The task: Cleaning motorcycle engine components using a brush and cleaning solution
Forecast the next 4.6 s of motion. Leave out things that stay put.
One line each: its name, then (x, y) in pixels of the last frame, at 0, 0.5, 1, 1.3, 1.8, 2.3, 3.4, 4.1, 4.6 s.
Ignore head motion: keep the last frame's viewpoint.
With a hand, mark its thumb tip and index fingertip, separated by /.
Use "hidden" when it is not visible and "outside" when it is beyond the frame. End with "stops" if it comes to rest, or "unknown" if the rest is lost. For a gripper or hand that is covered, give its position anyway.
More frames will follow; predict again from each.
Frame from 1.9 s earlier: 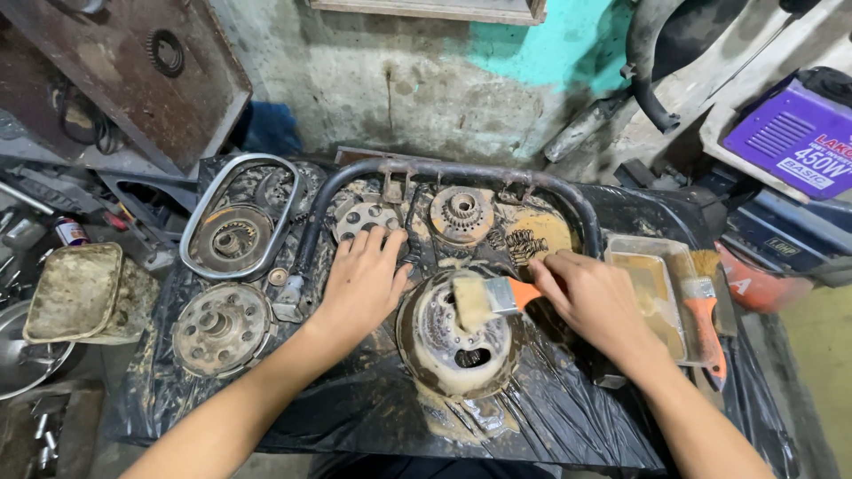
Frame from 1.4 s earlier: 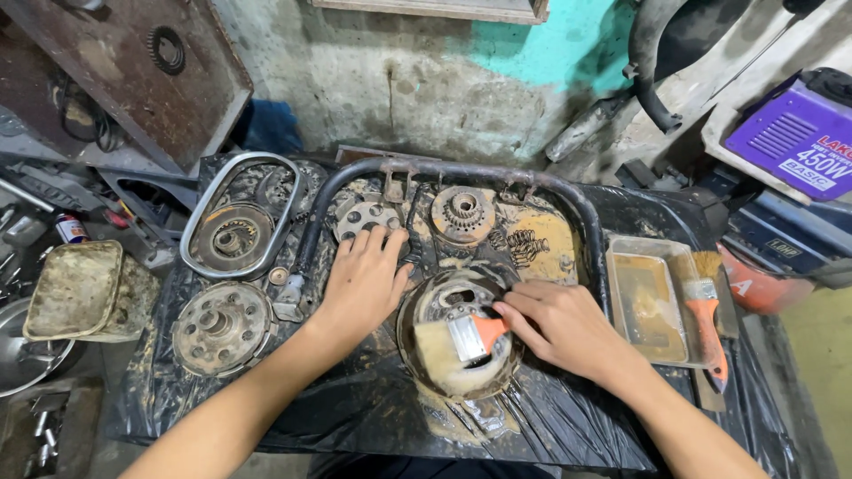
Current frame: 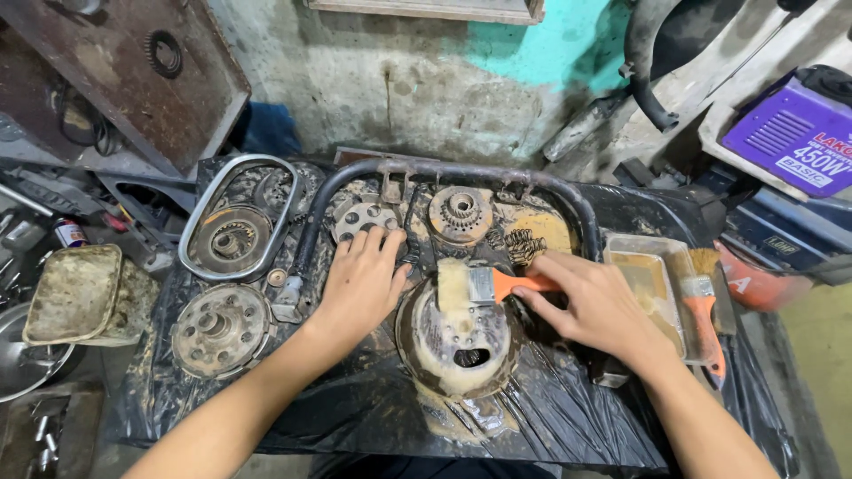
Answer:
orange-handled paintbrush with soapy bristles: (498, 285) (483, 341) (502, 280) (489, 298) (506, 268) (504, 335) (488, 308) (527, 274) (495, 275)
right hand: (524, 296)/(533, 286) (502, 339)/(516, 341) (526, 289)/(532, 286) (513, 304)/(521, 306) (532, 279)/(535, 282) (522, 331)/(531, 331) (510, 300)/(534, 311) (546, 267)/(569, 283) (517, 278)/(529, 288)

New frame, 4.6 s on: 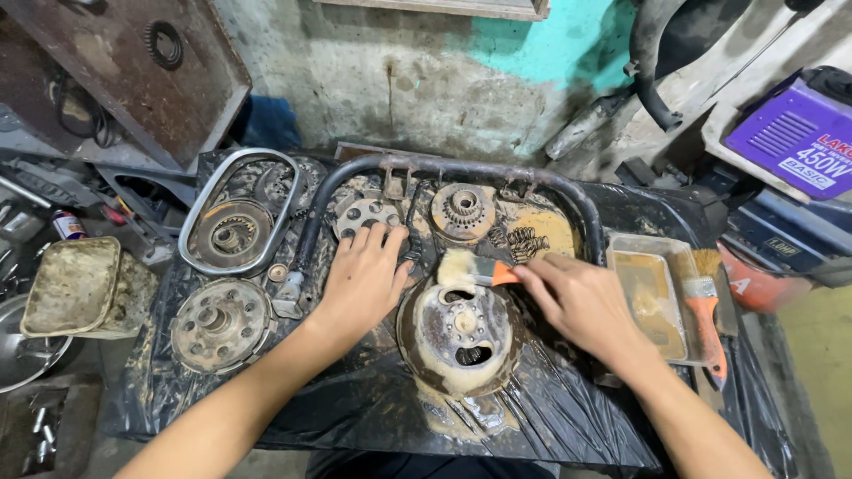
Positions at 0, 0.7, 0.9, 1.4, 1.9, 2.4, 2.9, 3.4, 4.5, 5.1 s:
orange-handled paintbrush with soapy bristles: (498, 273) (568, 299) (571, 307) (567, 331) (547, 351) (553, 280) (516, 277) (571, 312) (556, 339) (512, 275)
right hand: (520, 276)/(531, 286) (593, 280)/(606, 290) (597, 283)/(620, 304) (583, 302)/(612, 319) (551, 316)/(574, 332) (575, 253)/(596, 284) (544, 262)/(551, 282) (588, 288)/(595, 303) (563, 305)/(581, 326) (536, 263)/(543, 284)

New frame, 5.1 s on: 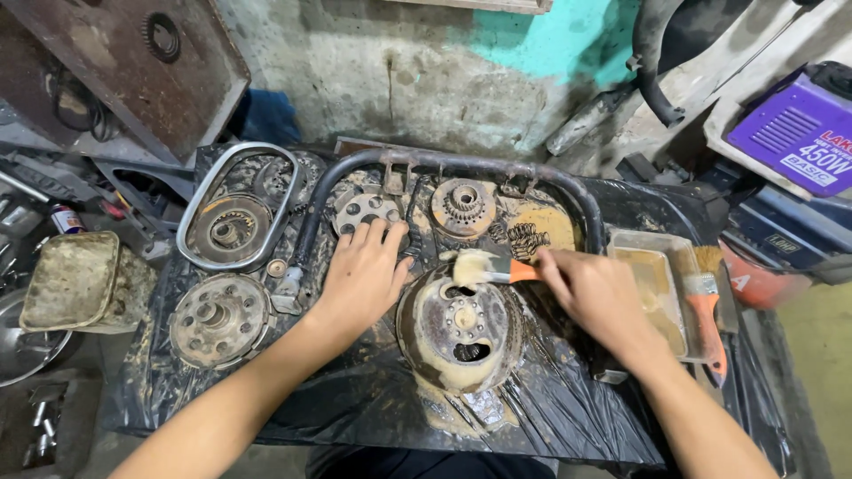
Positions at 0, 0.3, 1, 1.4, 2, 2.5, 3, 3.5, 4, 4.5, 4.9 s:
orange-handled paintbrush with soapy bristles: (513, 271) (510, 272) (568, 291) (517, 269) (540, 272) (535, 273) (518, 273) (509, 266) (535, 267) (529, 265) (527, 263)
right hand: (537, 259)/(543, 280) (537, 258)/(546, 282) (591, 264)/(610, 284) (544, 255)/(555, 280) (565, 252)/(592, 280) (565, 252)/(582, 276) (548, 256)/(561, 284) (536, 249)/(553, 276) (563, 247)/(581, 268) (555, 245)/(573, 274) (551, 250)/(567, 266)

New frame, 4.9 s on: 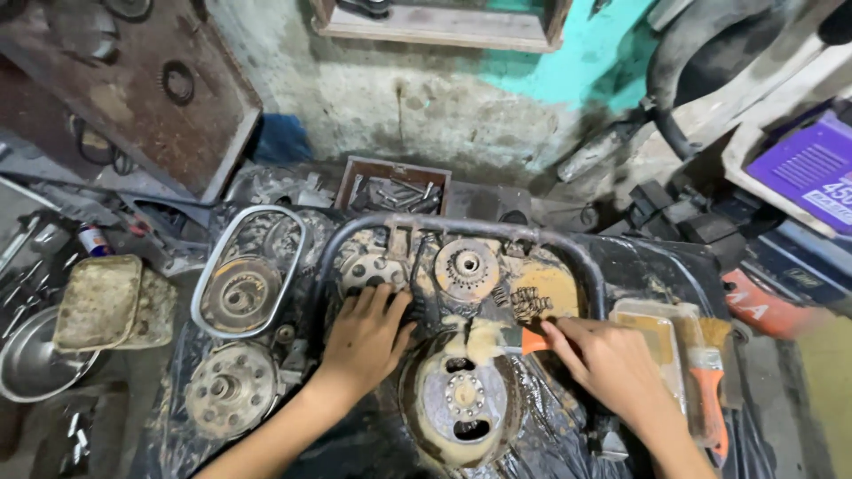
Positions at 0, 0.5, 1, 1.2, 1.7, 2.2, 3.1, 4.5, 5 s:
orange-handled paintbrush with soapy bristles: (524, 341) (519, 340) (521, 345) (500, 344) (492, 346) (502, 347) (473, 355) (468, 407) (464, 437)
right hand: (549, 332)/(564, 344) (562, 360)/(546, 346) (555, 333)/(548, 338) (520, 342)/(514, 341) (510, 342)/(503, 339) (528, 340)/(519, 339) (495, 361)/(489, 346) (495, 426)/(490, 415) (492, 465)/(486, 451)

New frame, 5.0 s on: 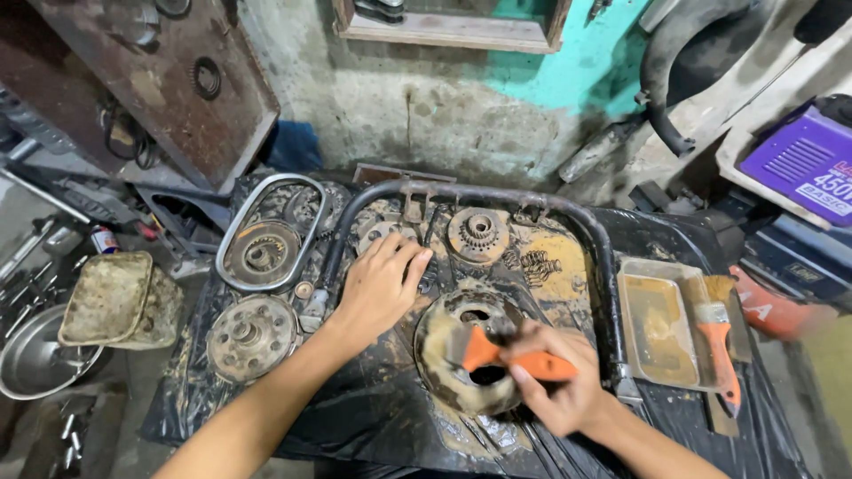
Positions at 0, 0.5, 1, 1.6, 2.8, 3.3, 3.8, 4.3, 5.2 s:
orange-handled paintbrush with soapy bristles: (487, 351) (476, 350) (473, 355) (467, 369) (483, 386) (480, 389) (510, 379) (489, 372) (533, 404)
right hand: (517, 372)/(509, 366) (500, 366)/(495, 355) (499, 373)/(494, 364) (493, 393)/(487, 385) (520, 396)/(513, 400) (516, 393)/(505, 402) (550, 374)/(533, 379) (523, 361)/(514, 372) (588, 407)/(587, 388)

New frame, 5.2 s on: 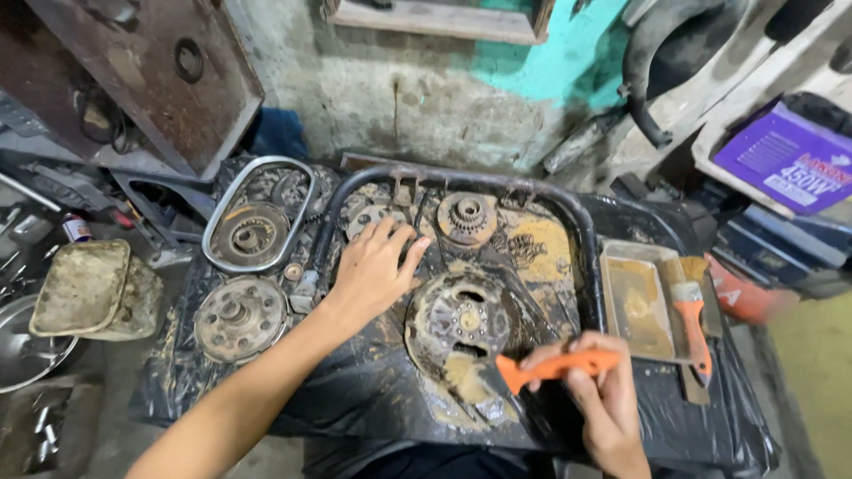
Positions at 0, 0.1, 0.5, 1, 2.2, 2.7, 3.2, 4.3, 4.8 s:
orange-handled paintbrush with soapy bristles: (522, 373) (543, 362) (558, 362) (531, 305) (542, 297) (505, 266) (519, 266) (529, 262) (516, 282)
right hand: (575, 373)/(573, 356) (600, 360)/(597, 348) (620, 366)/(614, 349) (580, 346)/(574, 343) (593, 305)/(588, 308) (537, 262)/(532, 259) (577, 242)/(572, 239) (581, 225)/(578, 223) (562, 229)/(554, 227)

